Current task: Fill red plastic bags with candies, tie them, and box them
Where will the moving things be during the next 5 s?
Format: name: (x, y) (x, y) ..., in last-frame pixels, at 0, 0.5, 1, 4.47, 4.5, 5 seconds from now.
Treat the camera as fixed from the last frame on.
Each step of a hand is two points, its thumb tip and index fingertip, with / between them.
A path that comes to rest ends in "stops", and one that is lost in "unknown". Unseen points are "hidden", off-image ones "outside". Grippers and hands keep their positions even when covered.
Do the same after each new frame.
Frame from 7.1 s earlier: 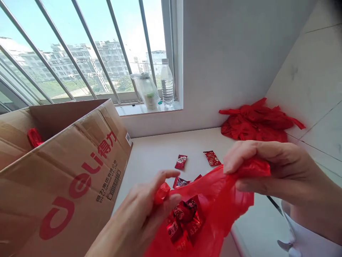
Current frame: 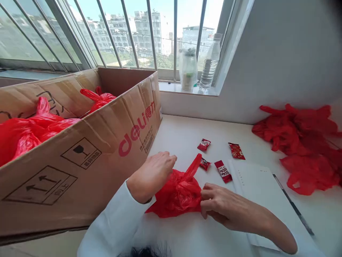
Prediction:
red plastic bag: (178, 193) (180, 200) (189, 191) (207, 196) (207, 196) (204, 193)
left hand: (173, 173)/(177, 168) (175, 182)/(177, 185) (168, 176)/(182, 169) (185, 211)/(200, 211) (191, 211)/(202, 211) (192, 211)/(173, 211)
right hand: (212, 208)/(206, 220) (188, 189)/(192, 192) (218, 194)/(222, 192) (239, 186)/(222, 171) (237, 187)/(219, 174) (224, 195)/(219, 186)

